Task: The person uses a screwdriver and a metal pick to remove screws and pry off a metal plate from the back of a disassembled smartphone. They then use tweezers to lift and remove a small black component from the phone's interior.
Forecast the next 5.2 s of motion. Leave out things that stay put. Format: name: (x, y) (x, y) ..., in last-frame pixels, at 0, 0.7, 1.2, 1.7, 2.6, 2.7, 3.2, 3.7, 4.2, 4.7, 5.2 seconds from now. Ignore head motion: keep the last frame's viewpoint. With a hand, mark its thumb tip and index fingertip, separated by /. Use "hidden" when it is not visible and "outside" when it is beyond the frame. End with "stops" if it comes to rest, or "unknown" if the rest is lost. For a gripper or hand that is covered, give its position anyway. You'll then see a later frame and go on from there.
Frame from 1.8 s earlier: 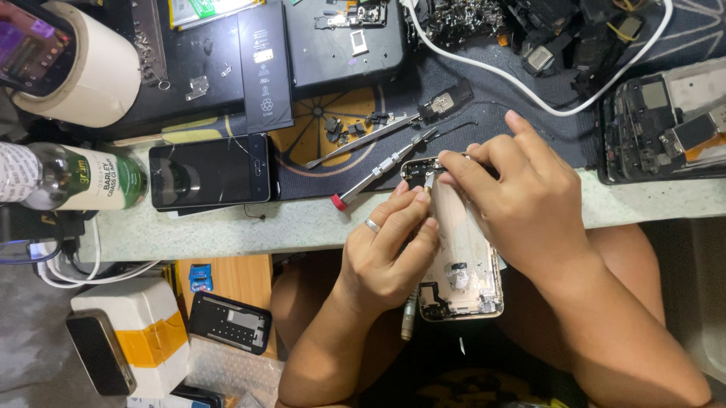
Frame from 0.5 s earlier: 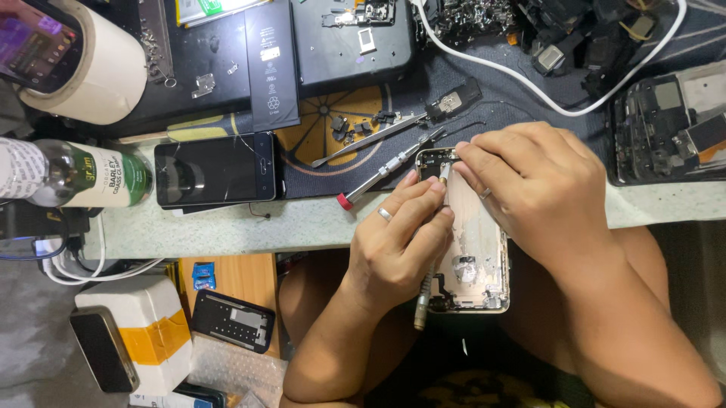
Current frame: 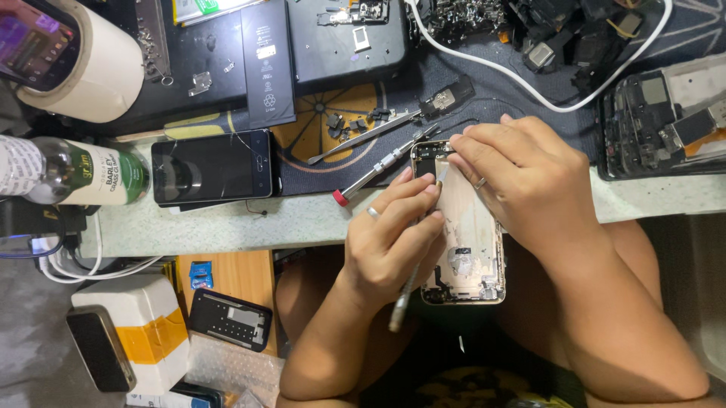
metal craft knife pick: (420, 248) (424, 248) (427, 242) (430, 238) stops
left hand: (443, 229)/(439, 214) (436, 230)/(434, 210) (439, 221)/(437, 200) (439, 224)/(441, 200) (447, 217)/(447, 203) (445, 218)/(448, 203) (447, 210)/(449, 200) (446, 214)/(449, 199) (446, 215)/(447, 203) stops
right hand: (452, 155)/(460, 139) (452, 153)/(457, 138) (449, 154)/(457, 137) (455, 160)/(461, 138) (482, 150)/(480, 118) (484, 150)/(482, 119) (482, 149)/(488, 122) (479, 151)/(483, 128) (491, 276)/(512, 252) (490, 285)/(511, 260) (484, 274)/(502, 249)

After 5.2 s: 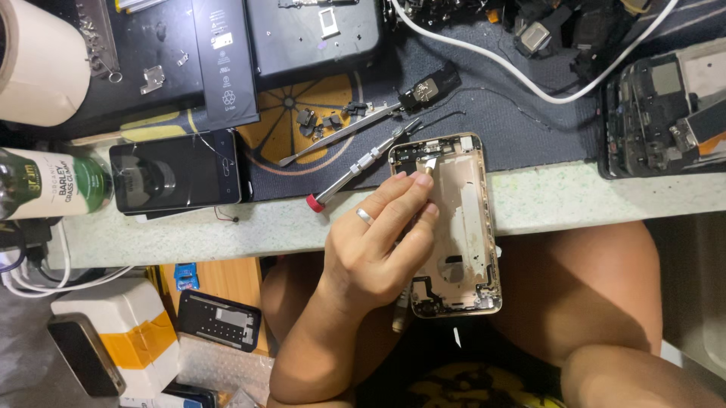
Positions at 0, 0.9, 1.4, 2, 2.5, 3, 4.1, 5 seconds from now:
metal craft knife pick: (414, 245) (409, 243) (413, 241) (413, 239) (416, 240) (416, 247) (383, 286) (386, 279)
left hand: (429, 220)/(427, 208) (421, 221)/(418, 221) (423, 219)/(418, 220) (426, 217)/(420, 223) (433, 219)/(425, 220) (428, 220)/(425, 214) (401, 248)/(390, 259) (403, 243)/(391, 256)
right hand: (460, 300)/(476, 279) (434, 147)/(427, 134) (450, 157)/(434, 135) (464, 156)/(433, 132) (453, 167)/(438, 140) (445, 162)/(446, 151) (444, 150)/(453, 145) (457, 164)/(441, 145)

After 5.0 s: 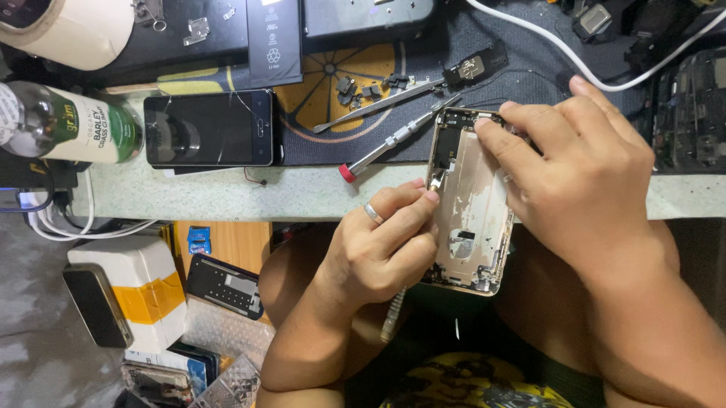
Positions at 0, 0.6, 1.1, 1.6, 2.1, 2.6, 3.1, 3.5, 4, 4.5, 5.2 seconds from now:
metal craft knife pick: (413, 256) (414, 252) (412, 250) (410, 248) (406, 246) (419, 254) (411, 247) (418, 252) (409, 250) (404, 257) (398, 261)
left hand: (434, 221)/(421, 233) (433, 224)/(420, 231) (440, 223)/(431, 219) (437, 219)/(426, 219) (434, 214)/(421, 218) (439, 224)/(438, 218) (437, 219)/(426, 218) (438, 220)/(438, 217) (439, 216)/(428, 215) (434, 222)/(424, 224) (430, 227)/(417, 230)
right hand: (498, 146)/(486, 123) (489, 152)/(472, 132) (475, 150)/(477, 142) (472, 150)/(475, 139) (475, 152)/(476, 141) (476, 153)/(478, 143) (477, 151)/(476, 142) (477, 149)/(476, 139) (489, 161)/(469, 155) (482, 168)/(439, 146) (464, 156)/(452, 149)

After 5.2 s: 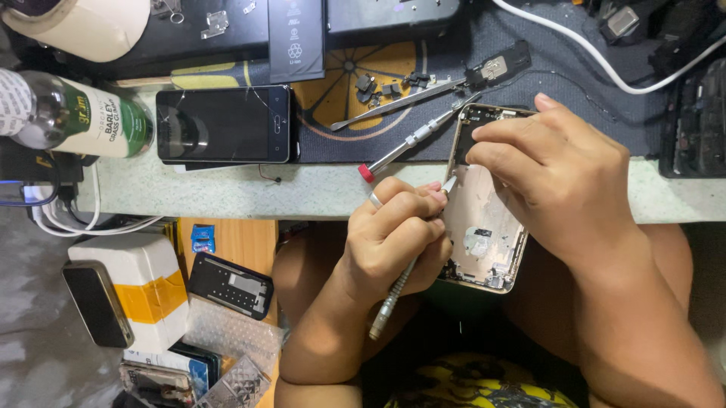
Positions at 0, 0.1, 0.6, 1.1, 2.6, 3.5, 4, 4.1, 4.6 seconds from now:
left hand: (448, 222)/(436, 225) (448, 223)/(436, 223) (446, 225)/(433, 225) (449, 225)/(435, 230) (455, 203)/(439, 213) stops
right hand: (485, 151)/(474, 143) (492, 151)/(450, 138) (485, 156)/(470, 148) (483, 156)/(469, 146) (484, 157)/(475, 149) stops

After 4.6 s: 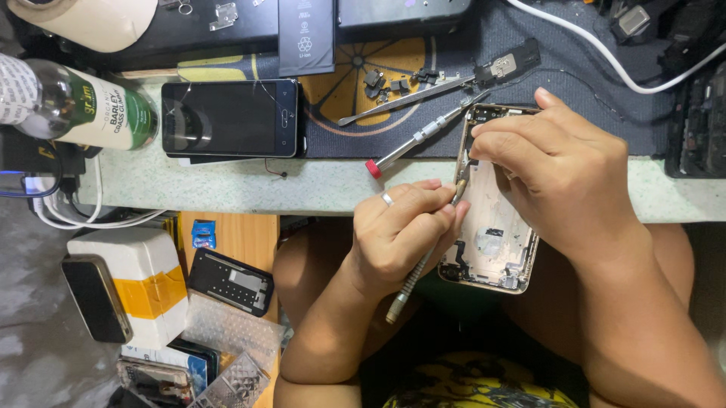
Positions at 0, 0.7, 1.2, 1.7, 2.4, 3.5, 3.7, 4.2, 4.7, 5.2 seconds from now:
gold open phone housing: (496, 198) (496, 198) (498, 197) (500, 197) (516, 198) (528, 196) stops
metal craft knife pick: (431, 244) (431, 244) (438, 243) (432, 240) (448, 252) (448, 254) (447, 254) (445, 256) (447, 252) (442, 258)
left hand: (464, 201)/(447, 211) (465, 202)/(447, 212) (470, 202)/(450, 213) (466, 202)/(451, 211) (475, 218)/(468, 212) (480, 221)/(468, 219) (480, 222)/(469, 221) (480, 224)/(468, 222) (478, 222)/(466, 221) (477, 229)/(462, 225)
right hand: (493, 149)/(482, 140) (493, 150)/(482, 139) (492, 148)/(485, 141) (493, 168)/(499, 150) (491, 169)/(501, 150) (496, 177)/(501, 157) (495, 176)/(500, 156) (494, 172)/(501, 154) (507, 184)/(501, 160) (513, 199)/(494, 162)

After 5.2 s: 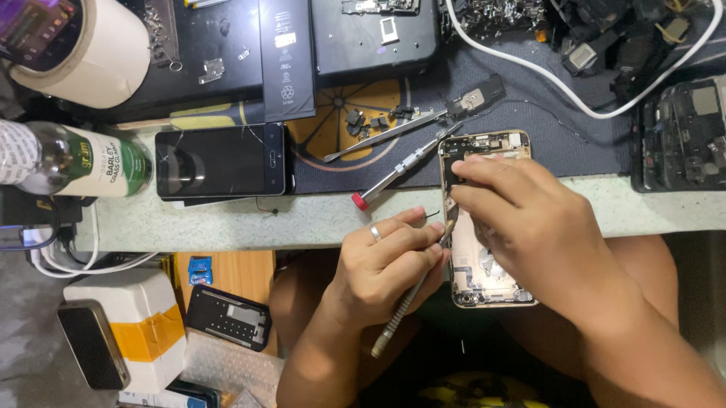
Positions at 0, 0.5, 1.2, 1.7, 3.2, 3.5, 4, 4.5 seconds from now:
gold open phone housing: (490, 219) (485, 220) (485, 219) (480, 233) (544, 259) (548, 261) (555, 246) (540, 225)
metal craft knife pick: (417, 282) (412, 281) (404, 271) (404, 279) (419, 259) (419, 256) (418, 256) (402, 273)
left hand: (448, 252)/(433, 250) (441, 250)/(430, 252) (433, 247)/(420, 246) (436, 245)/(420, 251) (456, 237)/(452, 223) (452, 234)/(451, 221) (458, 236)/(449, 225) (440, 248)/(433, 250)
right hand: (481, 221)/(458, 190) (487, 222)/(459, 194) (481, 213)/(455, 182) (465, 317)/(495, 258) (555, 296)/(586, 292) (564, 297)/(592, 292) (568, 274)/(609, 267) (601, 233)/(620, 222)

